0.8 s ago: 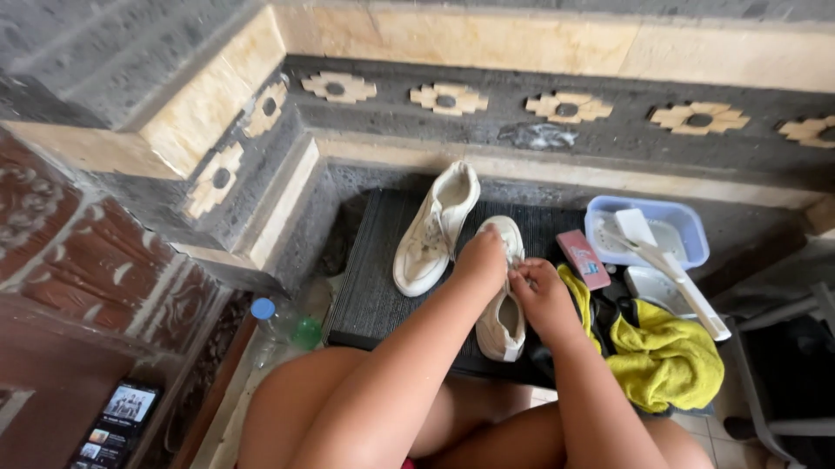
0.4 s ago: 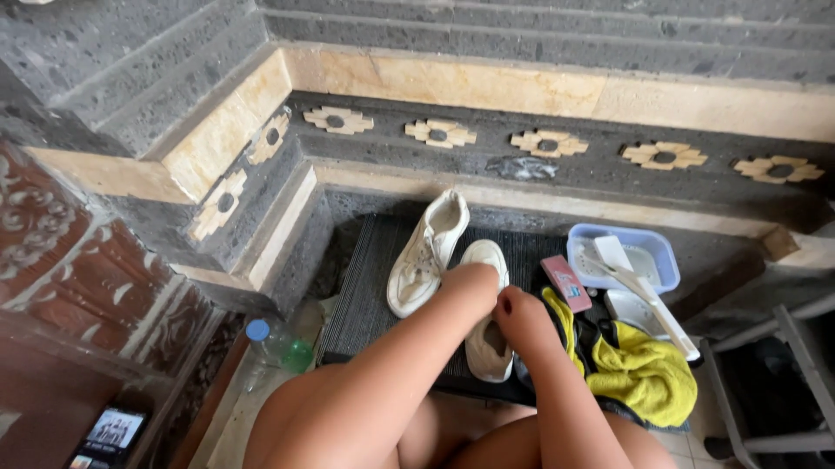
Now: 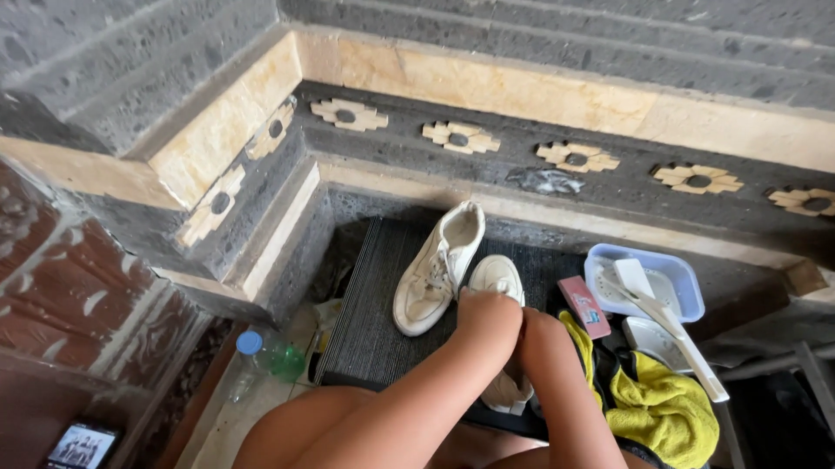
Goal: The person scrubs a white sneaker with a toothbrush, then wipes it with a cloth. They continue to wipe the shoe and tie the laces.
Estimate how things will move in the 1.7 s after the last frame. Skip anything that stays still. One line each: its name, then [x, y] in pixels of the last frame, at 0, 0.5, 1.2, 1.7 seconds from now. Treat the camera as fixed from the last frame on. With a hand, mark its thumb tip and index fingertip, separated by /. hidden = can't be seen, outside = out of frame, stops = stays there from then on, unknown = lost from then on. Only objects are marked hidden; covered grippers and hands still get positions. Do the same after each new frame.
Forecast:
white lace-up sneaker: [501, 334] [489, 335] [501, 345] [478, 335]
left hand: [512, 335]/[505, 318] [491, 284]/[483, 279] [480, 278]/[484, 286] [494, 289]/[489, 285]
right hand: [513, 338]/[512, 334] [537, 328]/[531, 324] [530, 314]/[529, 317] [505, 331]/[499, 321]

